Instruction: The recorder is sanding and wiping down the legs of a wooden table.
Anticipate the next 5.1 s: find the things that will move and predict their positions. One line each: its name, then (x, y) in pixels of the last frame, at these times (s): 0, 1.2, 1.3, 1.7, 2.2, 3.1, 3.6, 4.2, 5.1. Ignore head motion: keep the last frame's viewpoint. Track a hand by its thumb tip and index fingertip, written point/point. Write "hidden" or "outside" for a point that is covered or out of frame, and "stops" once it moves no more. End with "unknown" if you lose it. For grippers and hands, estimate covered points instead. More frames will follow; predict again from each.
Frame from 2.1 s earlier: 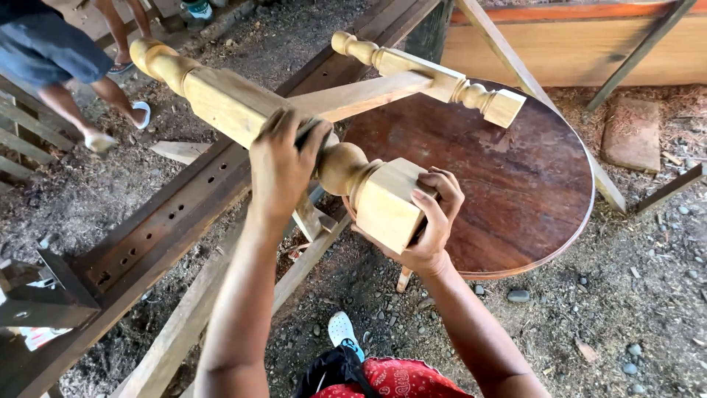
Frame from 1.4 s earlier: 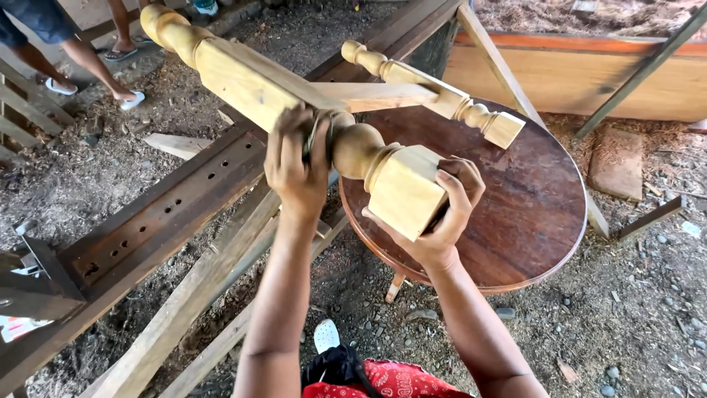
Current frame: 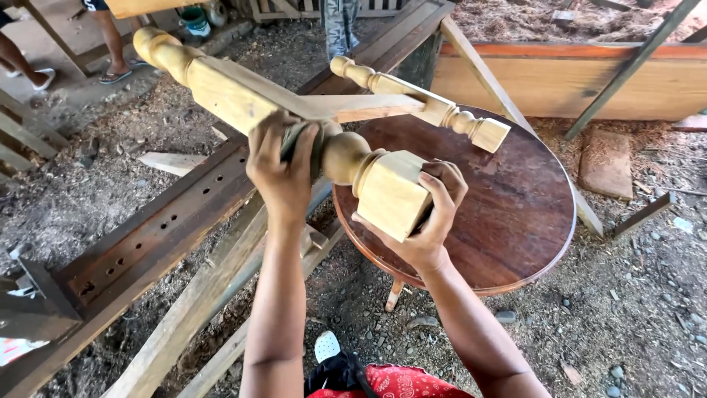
pale wooden table leg assembly with crossbar: (340, 108) (337, 105) (341, 105) (310, 97) (329, 96) (345, 136) (362, 154) (389, 171) (400, 171)
folded gray sandpaper: (296, 142) (304, 165) (299, 148) (318, 156) (302, 130) (260, 196) (294, 231) (329, 268) (346, 267)
left hand: (313, 124)/(298, 118) (315, 144)/(303, 140) (314, 126)/(302, 125) (326, 137)/(318, 152) (314, 107)/(304, 113) (242, 180)/(253, 183) (282, 216)/(287, 213) (317, 256)/(321, 249) (335, 244)/(342, 251)
right hand: (358, 207)/(421, 176) (363, 193)/(433, 157) (363, 188)/(435, 148) (363, 174)/(441, 136) (363, 195)/(432, 161) (383, 261)/(431, 242) (407, 291)/(447, 259) (431, 319)/(461, 288) (429, 299)/(443, 266)

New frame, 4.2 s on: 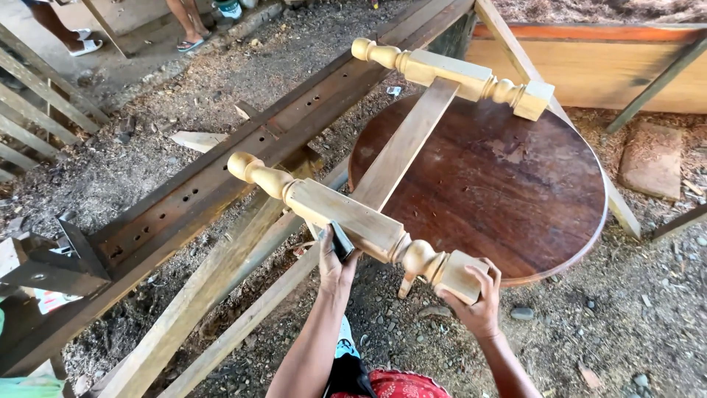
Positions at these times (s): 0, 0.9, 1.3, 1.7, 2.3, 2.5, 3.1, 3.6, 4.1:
pale wooden table leg assembly with crossbar: (402, 150) (413, 151) (415, 149) stops
folded gray sandpaper: (341, 241) (359, 242) (359, 240) (357, 244) stops
left hand: (330, 228)/(336, 224) (349, 220)/(356, 227) (350, 221)/(355, 227) (347, 226)/(352, 229) stops
right hand: (438, 295)/(468, 266) (437, 276)/(453, 245) (421, 266)/(434, 246) (423, 273)/(436, 263) (410, 266)/(424, 231) (406, 269)/(427, 225) (443, 275)/(459, 243) (464, 286)/(466, 252) (465, 282)/(469, 243)

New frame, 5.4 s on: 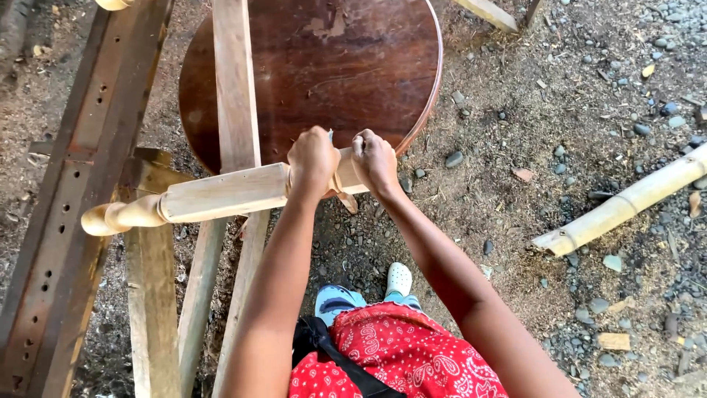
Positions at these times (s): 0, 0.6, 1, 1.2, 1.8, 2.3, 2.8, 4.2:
pale wooden table leg assembly with crossbar: (234, 86) (223, 87) (231, 81) (232, 68) (238, 59) (232, 84) (226, 89) (221, 101)
folded gray sandpaper: (329, 137) (324, 148) (331, 149) (331, 152) (339, 170) (337, 128) (342, 189) (328, 149)
left hand: (326, 148)/(326, 148) (322, 171)/(323, 170) (324, 137)/(323, 137) (332, 129)/(328, 134) (340, 180)/(332, 174) (329, 146)/(329, 145) (343, 192)/(331, 181) (325, 162)/(320, 154)
right hand: (359, 140)/(354, 147) (356, 138)/(351, 146) (360, 132)/(352, 138) (365, 128)/(357, 118) (366, 124)/(356, 113) (364, 131)/(349, 120) (362, 126)/(346, 118) (356, 131)/(342, 124)

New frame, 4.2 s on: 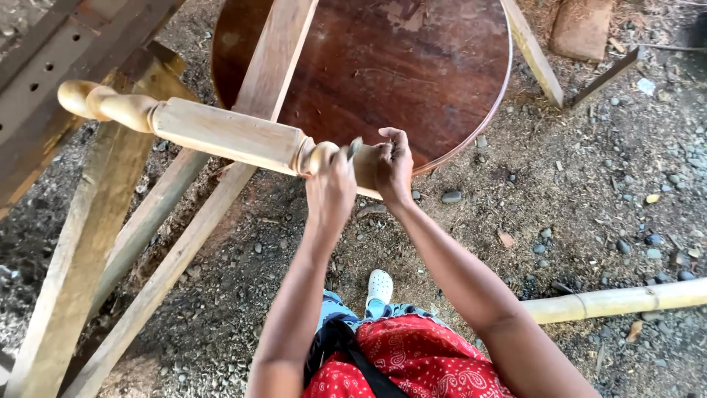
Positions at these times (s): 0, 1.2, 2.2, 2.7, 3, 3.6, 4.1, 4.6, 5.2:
pale wooden table leg assembly with crossbar: (276, 53) (278, 53) (281, 54) (283, 50) (282, 52) (298, 38) (312, 29) stops
folded gray sandpaper: (353, 149) (358, 138) (340, 199) (350, 157) (343, 201) (354, 160) (362, 127) stops
left hand: (345, 160)/(345, 149) (369, 147)/(353, 149) (346, 197)/(344, 199) (350, 158)/(351, 156) (350, 199)/(345, 188) (354, 167)/(353, 173) (357, 142)/(353, 140) (363, 143)/(355, 140) (358, 137)/(353, 136)
right hand: (388, 144)/(378, 131) (391, 146)/(382, 130) (392, 146)/(381, 133) (394, 144)/(383, 132) (393, 147)/(383, 133) (396, 144)/(387, 131) stops

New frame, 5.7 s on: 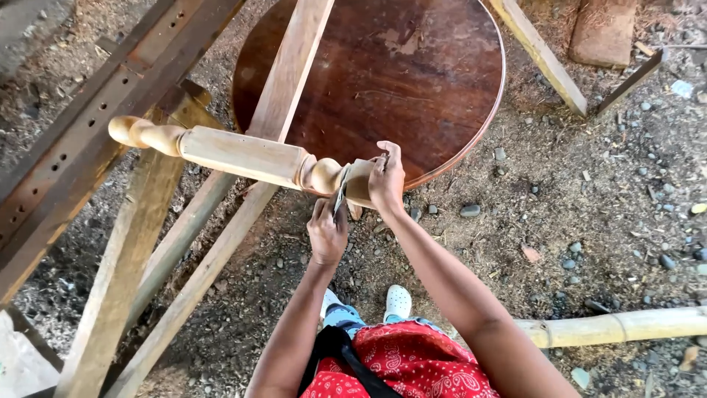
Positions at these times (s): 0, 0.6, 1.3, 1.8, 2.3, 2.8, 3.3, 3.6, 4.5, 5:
pale wooden table leg assembly with crossbar: (291, 69) (291, 72) (284, 69) (296, 69) (312, 53) (316, 54) stops
folded gray sandpaper: (339, 200) (352, 152) (349, 160) (290, 165) (309, 135) (307, 137) (305, 136) (314, 133) (317, 133) (294, 146)
left hand: (341, 202)/(340, 193) (351, 166)/(344, 172) (353, 166)/(345, 177) (290, 163)/(288, 175) (306, 147)/(302, 142) (297, 148)/(293, 135) (302, 153)/(290, 136) (311, 137)/(301, 126) (307, 140)/(305, 142) (309, 150)/(290, 154)
right hand: (384, 158)/(378, 143) (387, 158)/(380, 145) (386, 152)/(378, 141) (344, 172)/(352, 158) (346, 180)/(355, 159) stops

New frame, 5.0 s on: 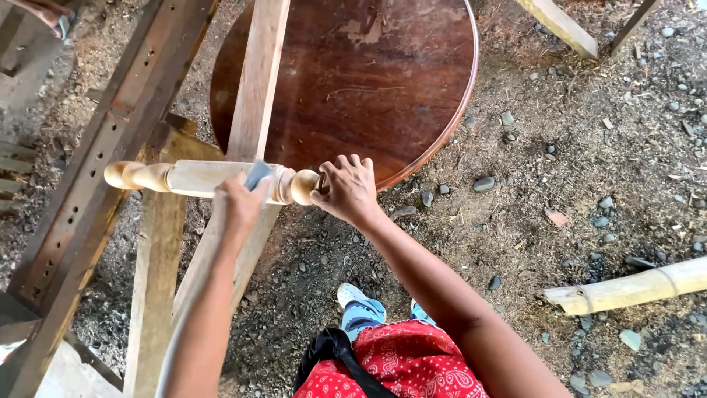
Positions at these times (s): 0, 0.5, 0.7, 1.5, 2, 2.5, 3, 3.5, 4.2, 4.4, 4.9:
pale wooden table leg assembly with crossbar: (258, 77) (260, 78) (259, 77) (256, 75) (256, 78) (249, 76) (233, 77) (216, 78) (167, 100) (182, 93) (217, 91)
folded gray sandpaper: (257, 175) (280, 151) (275, 160) (273, 160) (280, 150) (278, 150) (236, 225) (236, 266) (164, 269) (149, 259) (111, 235)
left hand: (272, 175)/(257, 182) (284, 163)/(276, 158) (279, 168)/(274, 163) (275, 168)/(270, 160) (290, 160)/(271, 147) (287, 156)/(272, 153) (243, 221)/(240, 233) (234, 262)/(247, 269) (157, 266)/(168, 262) (140, 258)/(154, 257) (126, 238)/(95, 232)
right hand: (318, 194)/(325, 171) (320, 193)/(328, 170) (320, 192)/(329, 170) (318, 190)/(326, 168) (320, 191)/(326, 170) (318, 192)/(324, 170) (309, 190)/(312, 160) (271, 202)/(280, 167) (178, 231)/(156, 197) (147, 213)/(131, 186) (148, 197)/(125, 172)

